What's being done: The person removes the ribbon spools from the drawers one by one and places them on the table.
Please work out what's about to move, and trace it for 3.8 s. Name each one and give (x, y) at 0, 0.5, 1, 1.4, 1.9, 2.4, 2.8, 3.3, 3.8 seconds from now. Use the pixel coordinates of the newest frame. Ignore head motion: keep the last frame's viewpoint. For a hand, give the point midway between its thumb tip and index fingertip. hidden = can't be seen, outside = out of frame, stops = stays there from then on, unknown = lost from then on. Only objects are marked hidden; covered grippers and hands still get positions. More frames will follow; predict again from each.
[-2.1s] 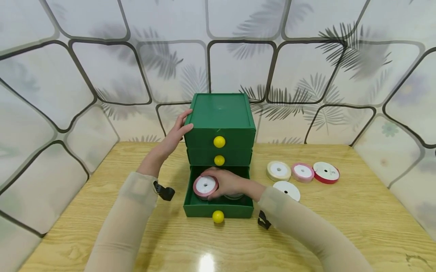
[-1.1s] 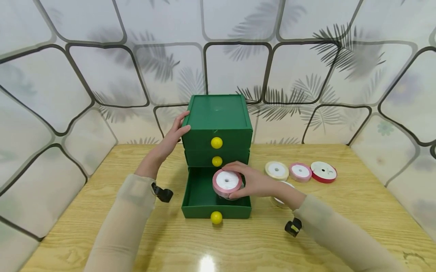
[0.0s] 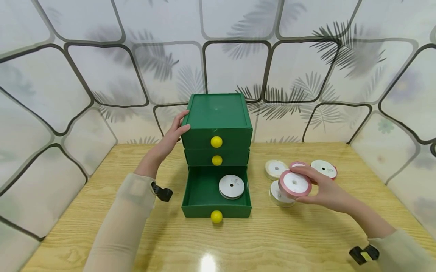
large pink ribbon spool: (295, 184) (315, 186) (316, 191) (313, 192) stops
right hand: (292, 184) (311, 186) (312, 190) (310, 191) (309, 190) (290, 181) (265, 178) (242, 177) (231, 183)

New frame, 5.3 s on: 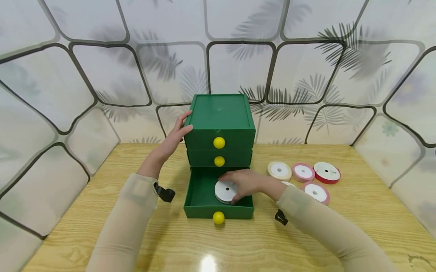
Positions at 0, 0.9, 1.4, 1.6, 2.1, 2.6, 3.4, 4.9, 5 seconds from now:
white ribbon spool: (227, 190) (232, 185) (248, 183) (258, 183) (287, 187) (315, 190) (346, 194) (344, 197) (344, 197)
right hand: (225, 191) (229, 185) (244, 183) (254, 182) (282, 186) (310, 190) (339, 193) (300, 193) (293, 195)

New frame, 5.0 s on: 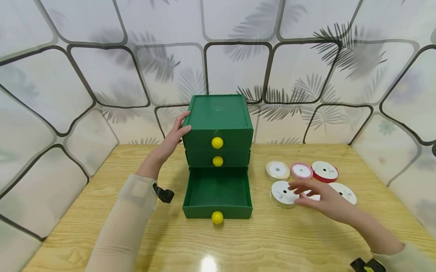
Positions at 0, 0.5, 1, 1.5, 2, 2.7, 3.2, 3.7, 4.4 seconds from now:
green drawer with yellow knob: (218, 199) (218, 199) (218, 199) (218, 199) (217, 199) (218, 189) (219, 180) (218, 175) (218, 174)
right hand: (291, 193) (256, 219) (234, 224) (219, 223) (214, 219) (217, 202) (218, 187) (218, 180) (219, 182)

